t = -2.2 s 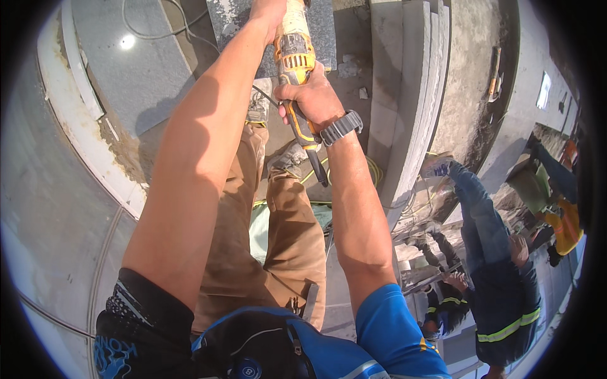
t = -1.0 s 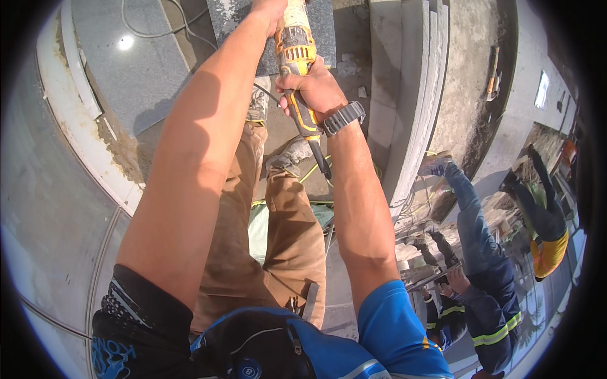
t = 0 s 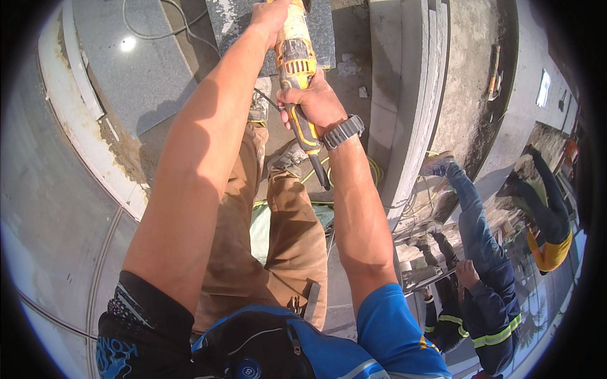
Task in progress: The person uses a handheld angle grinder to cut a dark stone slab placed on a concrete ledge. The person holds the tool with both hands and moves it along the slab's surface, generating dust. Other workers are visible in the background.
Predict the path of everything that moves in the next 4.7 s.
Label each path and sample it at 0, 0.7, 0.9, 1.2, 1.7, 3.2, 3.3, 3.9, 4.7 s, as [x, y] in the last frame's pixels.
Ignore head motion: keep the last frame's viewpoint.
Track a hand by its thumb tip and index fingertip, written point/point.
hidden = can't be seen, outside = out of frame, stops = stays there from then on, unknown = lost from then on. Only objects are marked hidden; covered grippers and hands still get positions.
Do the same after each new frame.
yellow angle grinder: [297, 68] [298, 84] [296, 86] [295, 66] [296, 82] [296, 70] [297, 75] [296, 78] [295, 79]
left hand: outside/[292, 5] [295, 8]/[297, 21] [293, 8]/[296, 22] outside/[293, 6] [297, 10]/[290, 16] [295, 1]/[279, 3] [295, 4]/[279, 6] [292, 5]/[283, 6] [294, 4]/[290, 3]
right hand: [277, 95]/[295, 74] [279, 112]/[297, 90] [279, 114]/[297, 91] [276, 92]/[293, 71] [277, 108]/[296, 86] [277, 98]/[292, 78] [277, 102]/[293, 81] [278, 104]/[295, 83] [278, 114]/[299, 82]

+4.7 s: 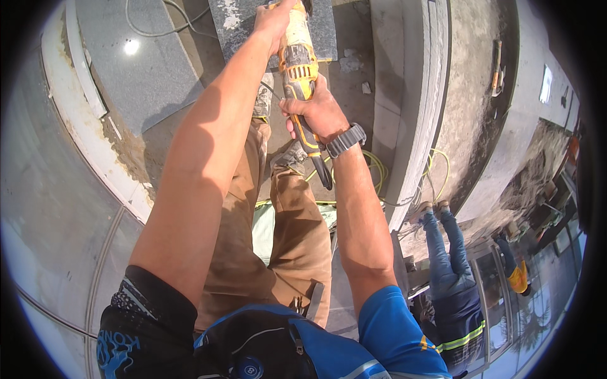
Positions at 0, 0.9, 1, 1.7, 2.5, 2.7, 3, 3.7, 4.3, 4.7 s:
yellow angle grinder: [299, 73] [303, 98] [303, 99] [300, 67] [302, 94] [302, 87] [299, 76] [301, 84] [302, 100] [302, 85]
left hand: outside [301, 20]/[278, 27] [300, 21]/[278, 27] unknown
right hand: [281, 106]/[303, 75] [287, 129]/[304, 101] [287, 129]/[304, 102] [282, 95]/[298, 77] [285, 123]/[301, 102] [284, 117]/[300, 98] [282, 105]/[298, 87] [283, 107]/[300, 94] [284, 125]/[301, 106] [284, 108]/[300, 97]

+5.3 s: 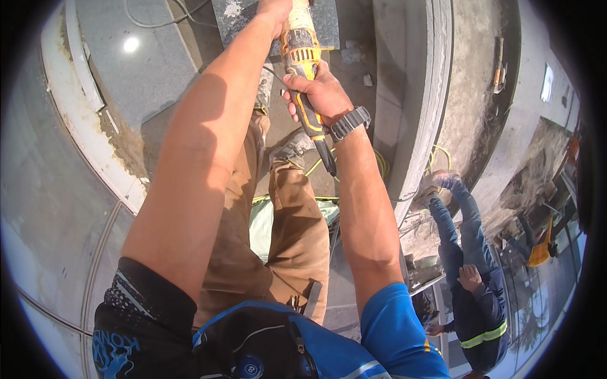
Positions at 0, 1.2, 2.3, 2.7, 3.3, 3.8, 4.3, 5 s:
yellow angle grinder: [302, 57] [301, 61] [301, 90] [301, 71] [300, 86] [299, 88] [298, 68] [302, 98]
left hand: outside outside [299, 13]/[274, 19] outside/[281, 6] [302, 14]/[282, 7] unknown
right hand: [283, 77]/[299, 68] [281, 85]/[299, 71] [283, 114]/[298, 97] [283, 92]/[299, 83] [283, 109]/[298, 95] [281, 109]/[297, 95] [280, 92]/[296, 78] [285, 121]/[299, 106]

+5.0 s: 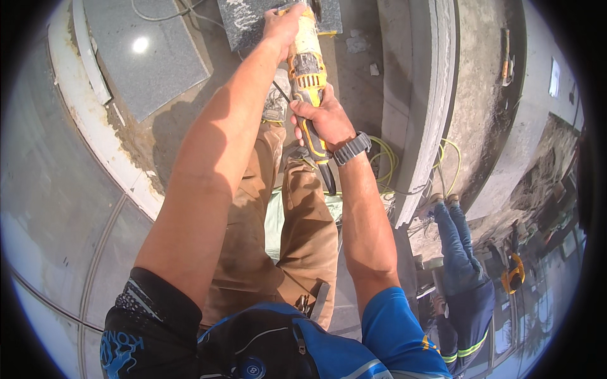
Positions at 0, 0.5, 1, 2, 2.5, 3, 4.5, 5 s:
yellow angle grinder: [308, 82] [307, 81] [305, 65] [307, 87] [305, 62] [306, 80] [310, 106] [311, 110]
right hand: [291, 104]/[305, 91] [289, 103]/[304, 89] [286, 87]/[303, 72] [290, 108]/[304, 94] [286, 85]/[302, 70] [289, 101]/[304, 89] [294, 130]/[309, 112] [295, 135]/[310, 113]

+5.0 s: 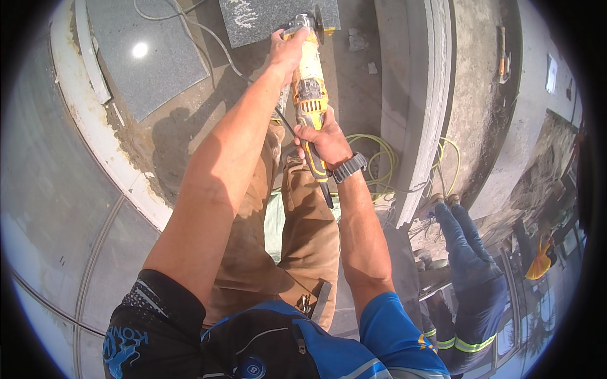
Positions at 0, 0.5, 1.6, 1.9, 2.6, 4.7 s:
yellow angle grinder: [311, 106] [311, 108] [307, 73] [303, 57] [307, 73] [308, 90]
left hand: [308, 30]/[284, 32] [309, 33]/[284, 33] [305, 3]/[283, 9] outside [305, 3]/[292, 14] [304, 15]/[298, 27]
right hand: [295, 130]/[310, 109] [296, 131]/[310, 112] [290, 94]/[306, 80] [286, 80]/[302, 65] [289, 91]/[304, 79] [292, 111]/[305, 97]

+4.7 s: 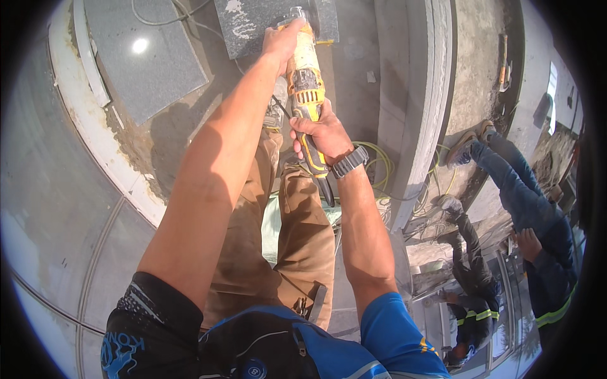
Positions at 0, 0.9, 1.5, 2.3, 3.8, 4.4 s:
right hand: [290, 121]/[303, 105] [289, 113]/[301, 98] [289, 115]/[302, 100] [292, 125]/[308, 104] [292, 136]/[309, 111] [289, 119]/[305, 96]

